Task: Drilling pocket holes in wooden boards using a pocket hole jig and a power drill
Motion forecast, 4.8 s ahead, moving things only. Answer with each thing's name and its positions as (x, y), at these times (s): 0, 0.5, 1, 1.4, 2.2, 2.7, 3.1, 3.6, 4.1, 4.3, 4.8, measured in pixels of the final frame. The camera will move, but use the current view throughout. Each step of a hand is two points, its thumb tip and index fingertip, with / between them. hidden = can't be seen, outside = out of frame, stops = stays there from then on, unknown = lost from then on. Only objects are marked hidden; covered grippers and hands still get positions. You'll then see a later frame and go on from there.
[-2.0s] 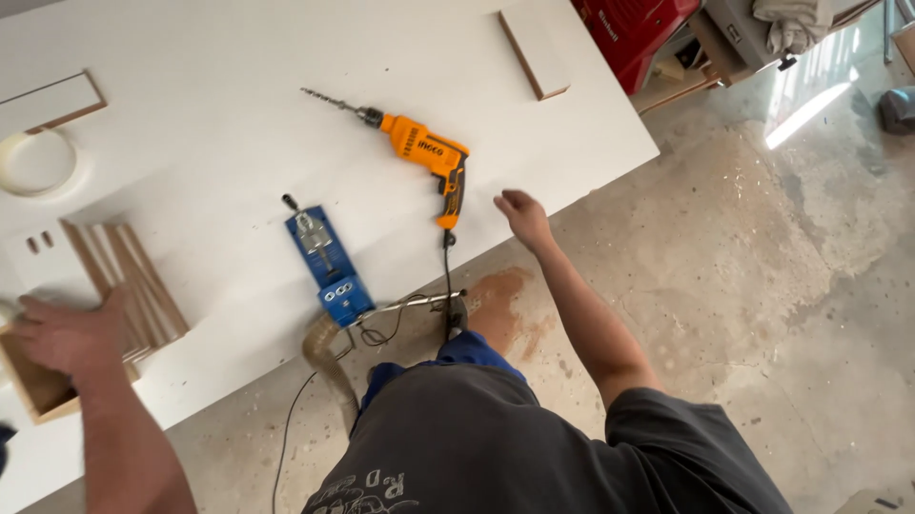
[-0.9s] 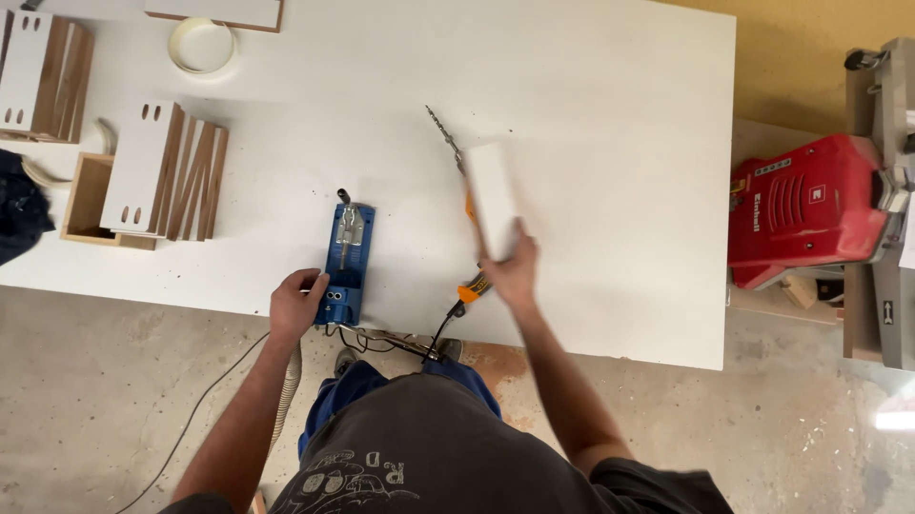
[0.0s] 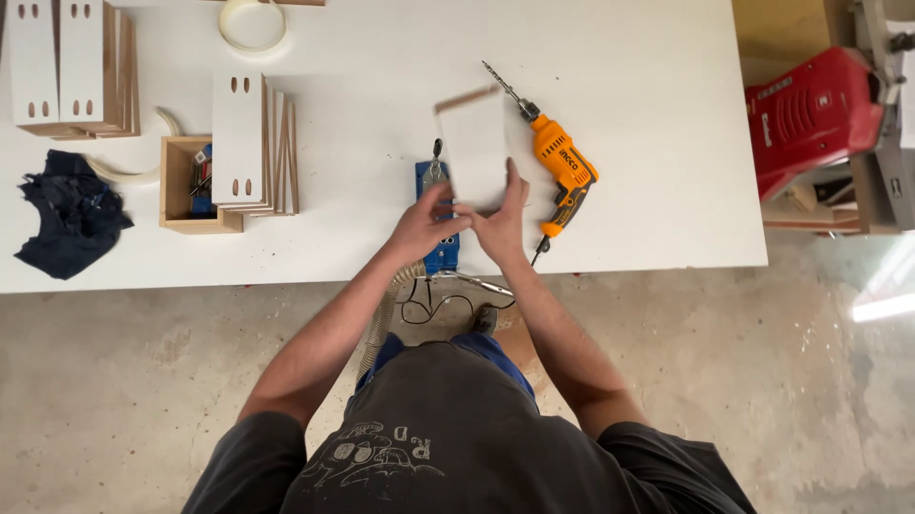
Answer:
white laminated board: (475, 148) (455, 204) (451, 214) stops
black-handled toggle clamp lever of the blue jig: (437, 148) (437, 148) (437, 148) (437, 148) (437, 148) (437, 148) (437, 148) (434, 146) (431, 153) (432, 157) (433, 170)
left hand: (472, 218)/(460, 185) (452, 222)/(441, 209) (438, 242)/(430, 221) (440, 269)/(425, 220) (436, 272)/(422, 221) (436, 270)/(422, 221) (438, 276)/(423, 221) (438, 276)/(425, 218) (438, 278)/(424, 223) (438, 278)/(425, 229) (426, 244)/(429, 227)
right hand: (453, 210)/(512, 163) (456, 224)/(464, 219) (458, 228)/(461, 226) (455, 230)/(457, 228) (452, 230)/(454, 230) (452, 229)/(456, 231) (455, 232)/(456, 228) (426, 130)/(421, 146) (422, 146)/(421, 161) (423, 145)/(418, 169) (417, 168)/(417, 168)

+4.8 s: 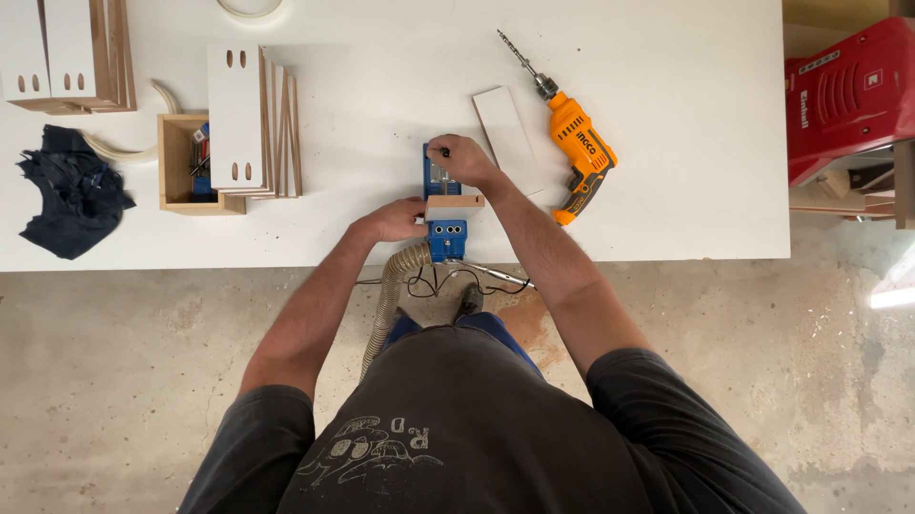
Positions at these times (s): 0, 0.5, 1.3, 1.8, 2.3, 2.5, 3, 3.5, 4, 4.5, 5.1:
orange corded power drill: (579, 138) (579, 138) (579, 138) (581, 137) (598, 131) (606, 135) (460, 334) (511, 376) (495, 332) (477, 315) (451, 297)
left hand: (435, 231)/(439, 212) (430, 226)/(431, 216) (430, 228)/(433, 220) (397, 241)/(394, 229) (399, 204)/(397, 191) (429, 191)/(428, 170) (411, 295)/(429, 289) (475, 309)/(519, 337) (468, 268)/(510, 289) (449, 256)/(495, 276) (438, 274)/(417, 199)
right hand: (426, 150)/(427, 149) (426, 151)/(426, 147) (423, 171)/(421, 166) (575, 199)/(575, 211) (601, 180)/(587, 196) (624, 204)/(597, 218) (500, 381)/(501, 399) (531, 455)/(550, 482) (505, 416)/(523, 438) (497, 391)/(515, 412) (488, 361)/(511, 376)

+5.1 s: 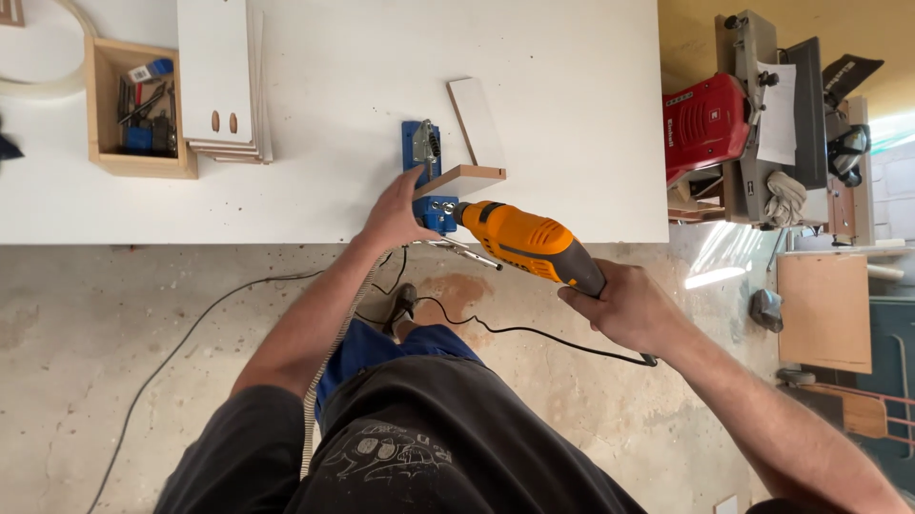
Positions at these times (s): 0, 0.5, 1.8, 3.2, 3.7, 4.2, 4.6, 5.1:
orange corded power drill: (529, 243) (520, 237) (510, 233) (569, 250) (561, 244) (539, 236) (528, 234) (522, 232)
left hand: (440, 242)/(422, 168) (443, 240)/(430, 188) stops
right hand: (566, 297)/(584, 307) (564, 292)/(581, 298) (559, 280)/(574, 279) (621, 303)/(633, 305) (614, 298)/(630, 301) (589, 291)/(600, 289) (574, 290)/(590, 282) (568, 282)/(580, 276)

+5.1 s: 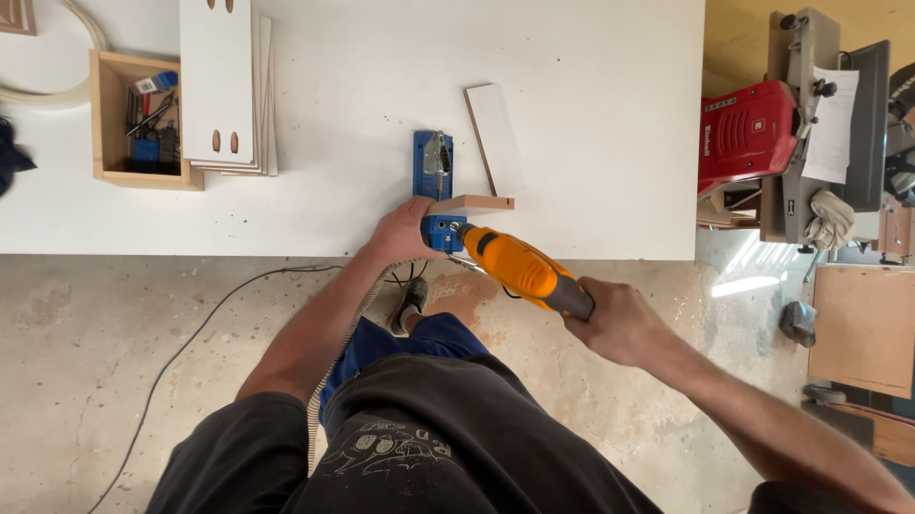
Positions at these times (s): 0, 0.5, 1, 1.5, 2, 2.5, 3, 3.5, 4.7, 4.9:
orange corded power drill: (520, 267) (547, 272) (680, 324) (588, 191) (570, 149) stops
white laminated board: (472, 206) (472, 206) (472, 206) (472, 206) (472, 203) (514, 203) (507, 205) (490, 103) (470, 199) (465, 203)
black-handled toggle clamp lever of the blue jig: (443, 157) (443, 157) (443, 157) (443, 157) (443, 157) (443, 157) (428, 158) (446, 124) stops
left hand: (446, 258)/(436, 205) (448, 261)/(436, 205) (449, 260)/(438, 207) (469, 261)/(438, 203) (456, 216)/(444, 197) (484, 215)/(483, 195) (482, 216)/(477, 207) (411, 148)/(390, 121) (443, 216)/(433, 196) (436, 218)/(431, 195)
right hand: (568, 322)/(581, 315) (611, 335)/(613, 321) (709, 391)/(713, 390) (597, 227)/(586, 216) (579, 182)/(569, 171) (573, 186)/(580, 192) (415, 159)/(424, 147) (557, 107)/(509, 107) (467, 210)/(464, 221) (461, 223)/(456, 213)

